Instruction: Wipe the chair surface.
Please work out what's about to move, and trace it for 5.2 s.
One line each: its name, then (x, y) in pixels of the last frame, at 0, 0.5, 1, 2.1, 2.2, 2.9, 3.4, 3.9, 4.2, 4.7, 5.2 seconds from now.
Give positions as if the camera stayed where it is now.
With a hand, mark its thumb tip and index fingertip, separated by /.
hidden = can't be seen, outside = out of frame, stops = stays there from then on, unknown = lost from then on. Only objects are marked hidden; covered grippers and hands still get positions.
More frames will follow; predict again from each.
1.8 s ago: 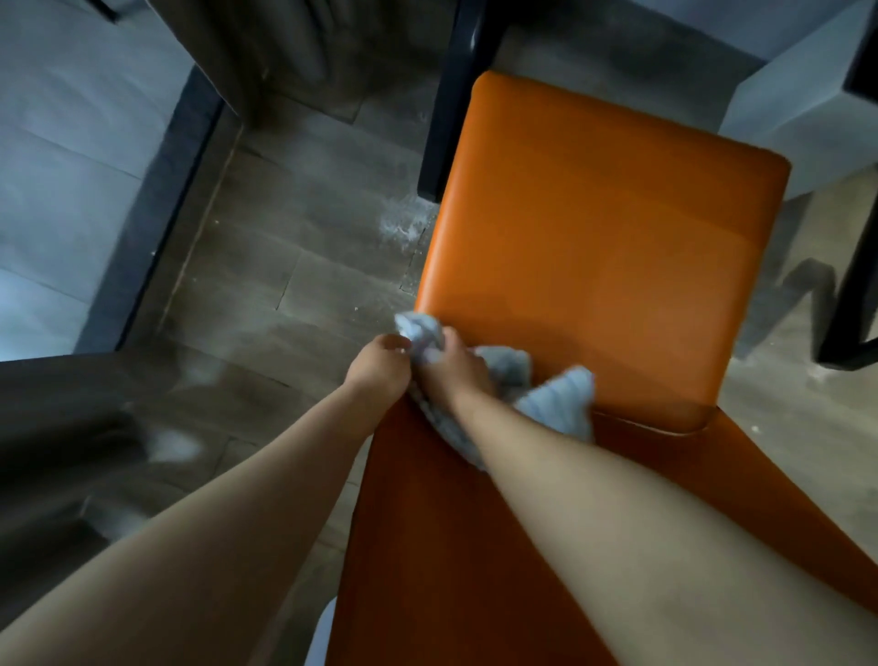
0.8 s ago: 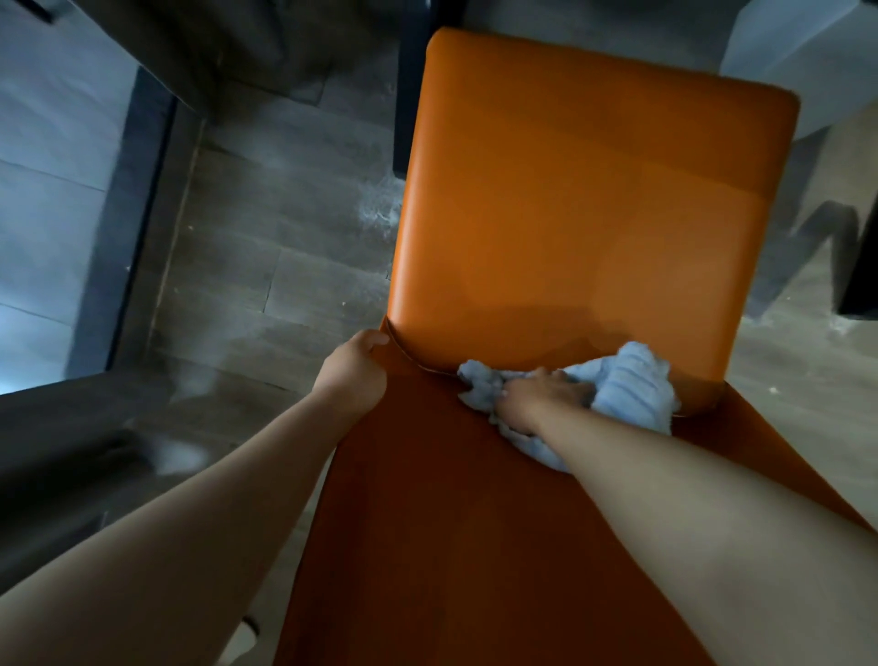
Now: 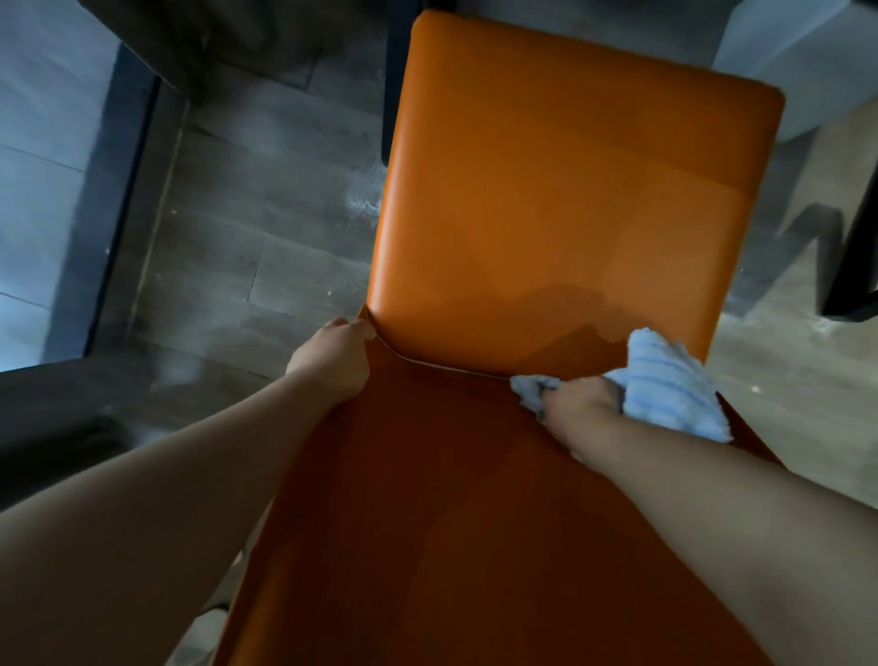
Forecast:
light blue striped cloth: (642, 394) (653, 394) (721, 393) (718, 392) (729, 395) (747, 393) (717, 383) (713, 376) (734, 369) (701, 385) (698, 376)
left hand: (344, 351)/(371, 324) (433, 360)/(452, 325) (460, 383)/(464, 371) (520, 408)/(480, 376) (519, 408)/(481, 375) (517, 410)/(483, 380) (530, 414)/(495, 385) (543, 415)/(507, 386) (536, 415)/(503, 386) (535, 409)/(502, 383) (532, 406)/(499, 380)
right hand: (566, 407)/(561, 392) (547, 399)/(552, 406) (613, 413)/(611, 405) (649, 410)/(626, 396) (656, 409)/(638, 396) (679, 397)/(687, 396) (732, 390)/(735, 390) (670, 403)/(658, 397) (714, 390)/(709, 377) (690, 413)/(709, 390) (711, 365)/(715, 388)

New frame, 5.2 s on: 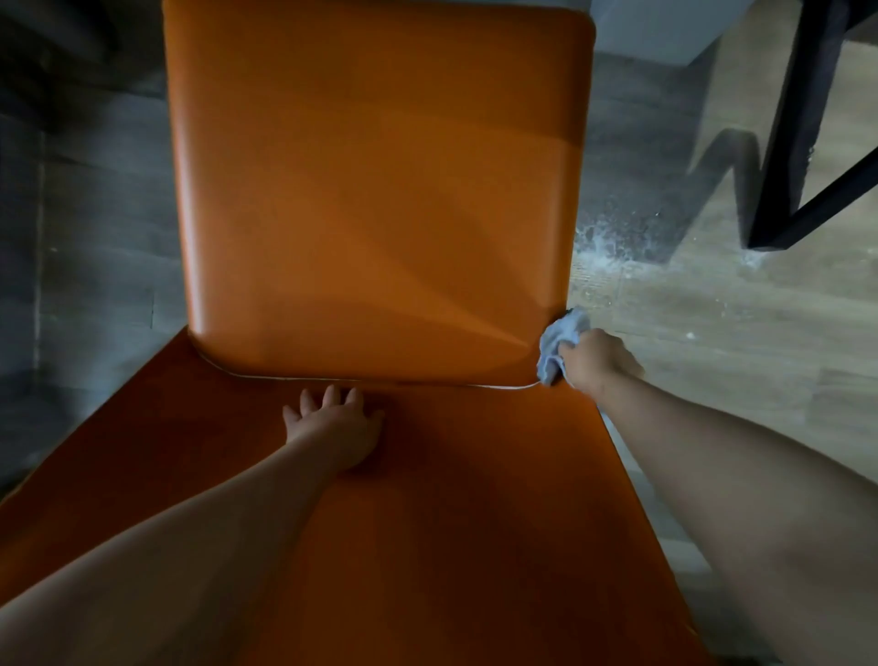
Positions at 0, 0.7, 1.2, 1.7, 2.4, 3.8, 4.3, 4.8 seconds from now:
light blue striped cloth: (562, 343) (551, 353) (538, 302) (754, 358) (636, 343) (250, 449) (169, 427) (248, 473)
left hand: (378, 406)/(354, 381) (377, 405)/(355, 380) (355, 398)/(349, 387) (337, 404)/(331, 388) (281, 400)/(285, 379) (106, 380)/(123, 367) unknown
right hand: (572, 330)/(580, 354) (555, 365)/(569, 382) (523, 310)/(532, 256) (624, 319)/(647, 295) (560, 331)/(576, 306) (206, 437)/(241, 395) (63, 397)/(130, 362) (177, 462)/(231, 399)

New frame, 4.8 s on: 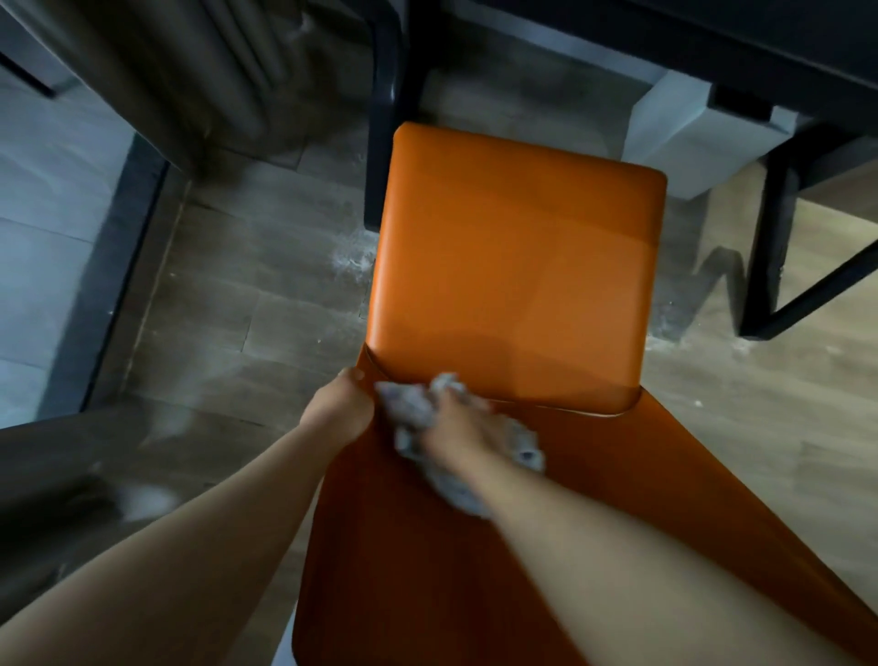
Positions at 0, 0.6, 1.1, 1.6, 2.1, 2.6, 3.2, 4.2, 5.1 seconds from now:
light blue striped cloth: (456, 446) (494, 467) (666, 460) (679, 449) (645, 454) (503, 460) (566, 472) (641, 485) (474, 499)
left hand: (356, 390)/(357, 376) (370, 420)/(378, 401) (365, 430)/(384, 393) (359, 420)/(375, 384) (355, 420)/(368, 380) (342, 396)/(353, 384) (360, 396)/(361, 384) (355, 447)/(379, 395) (364, 438)/(383, 407)
right hand: (412, 432)/(436, 393) (447, 453)/(464, 414) (610, 442)/(627, 418) (644, 427)/(665, 411) (601, 445)/(608, 421) (469, 443)/(477, 428) (525, 447)/(534, 426) (591, 465)/(591, 451) (418, 496)/(434, 436)

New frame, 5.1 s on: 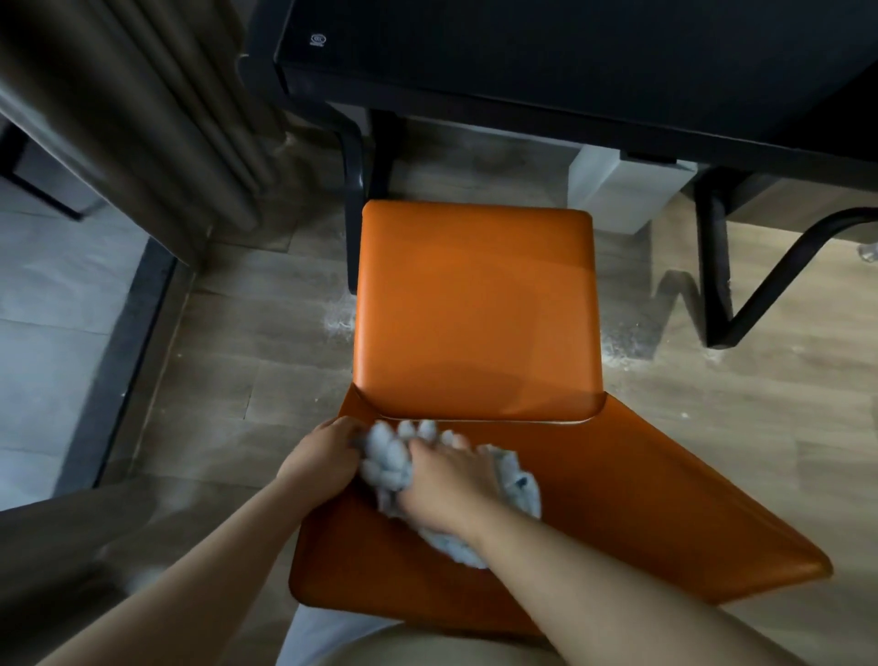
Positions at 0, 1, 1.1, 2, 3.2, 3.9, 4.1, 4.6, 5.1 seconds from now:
light blue striped cloth: (449, 488) (596, 475) (477, 503) (472, 524) (602, 528) (734, 445) (680, 453) (615, 409) (629, 426)
left hand: (349, 446)/(365, 422) (332, 469)/(350, 449) (325, 451)/(313, 422) (309, 442)/(322, 432) (369, 487)/(389, 453) (516, 492)/(500, 481) (534, 475)/(508, 463) (534, 445)/(507, 435) (527, 440)/(500, 428)
right hand: (399, 489)/(410, 439) (535, 487)/(537, 465) (422, 511)/(428, 473) (391, 535)/(409, 498) (540, 522)/(553, 489) (718, 428)/(725, 417) (657, 450)/(653, 442) (609, 397)/(609, 393) (611, 422)/(616, 409)

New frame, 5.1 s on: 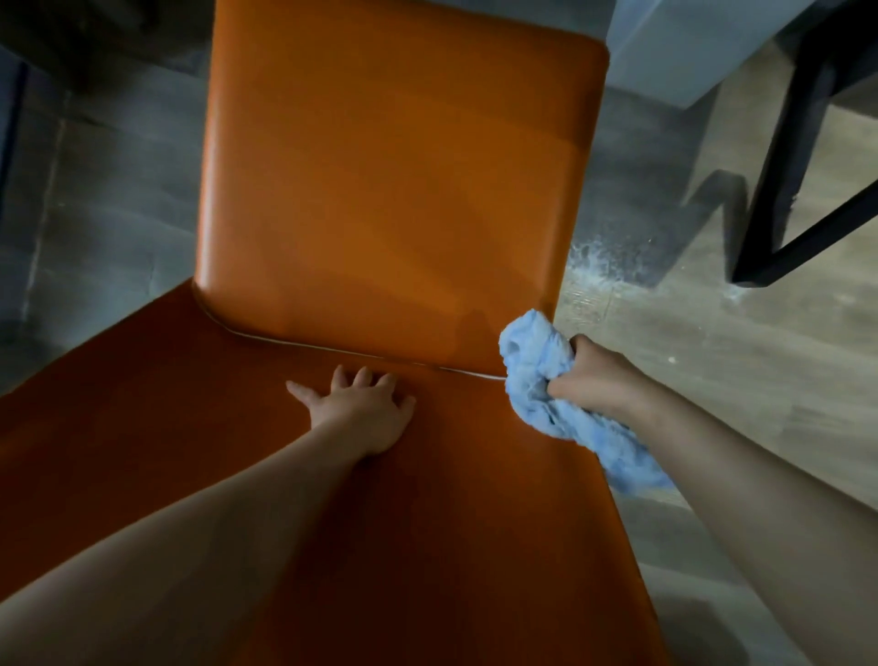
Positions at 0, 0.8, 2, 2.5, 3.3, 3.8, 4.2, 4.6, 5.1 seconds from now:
light blue striped cloth: (562, 395) (554, 391) (633, 550) outside outside outside outside outside outside
left hand: (415, 393)/(394, 366) (407, 406)/(393, 378) (410, 509)/(397, 473) (403, 566)/(398, 516) outside/(68, 631) outside outside outside outside
right hand: (539, 387)/(553, 368) (541, 374)/(560, 363) (740, 481)/(745, 488) (677, 637)/outside outside outside outside outside outside

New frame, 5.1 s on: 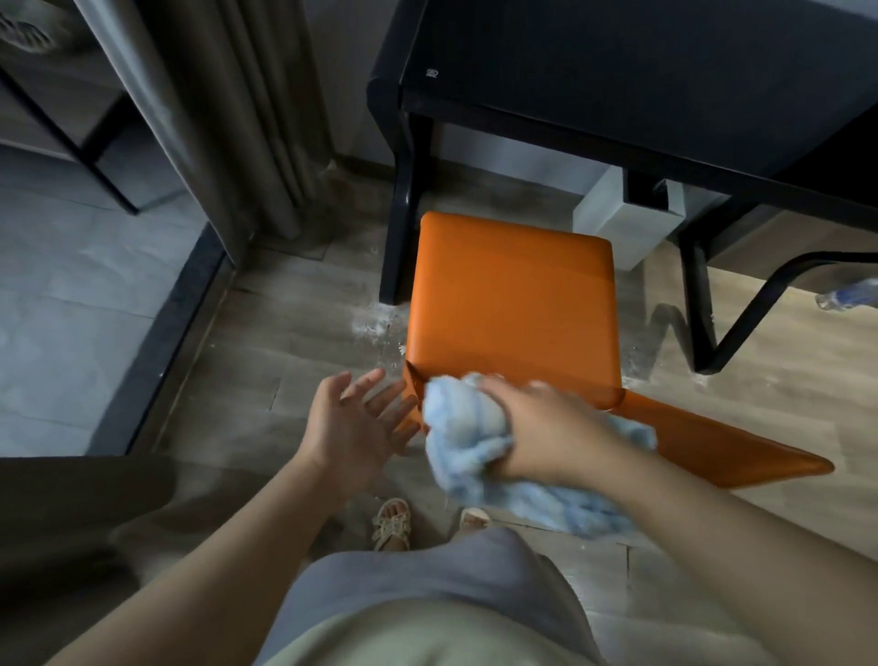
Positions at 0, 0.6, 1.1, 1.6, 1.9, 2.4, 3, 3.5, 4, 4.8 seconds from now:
light blue striped cloth: (514, 456) (409, 329) (412, 396) (407, 388) (410, 388) (419, 395) (415, 429) (429, 465) (491, 468) (661, 459)
left hand: (361, 373)/(398, 371) (409, 296)/(402, 278) (427, 359)/(415, 370) (418, 366)/(411, 372) (414, 360)/(405, 364) (422, 374)/(411, 377) (420, 393)/(403, 396) (443, 413)/(418, 401) (454, 366)/(507, 391) (561, 423)/(567, 397)
right hand: (475, 456)/(461, 390) (464, 253)/(437, 281) (465, 355)/(468, 340) (459, 381)/(464, 353) (457, 381)/(462, 356) (463, 381)/(465, 365) (476, 389)/(473, 387) (497, 379)/(490, 384) (475, 507)/(473, 386) (601, 536)/(600, 430)

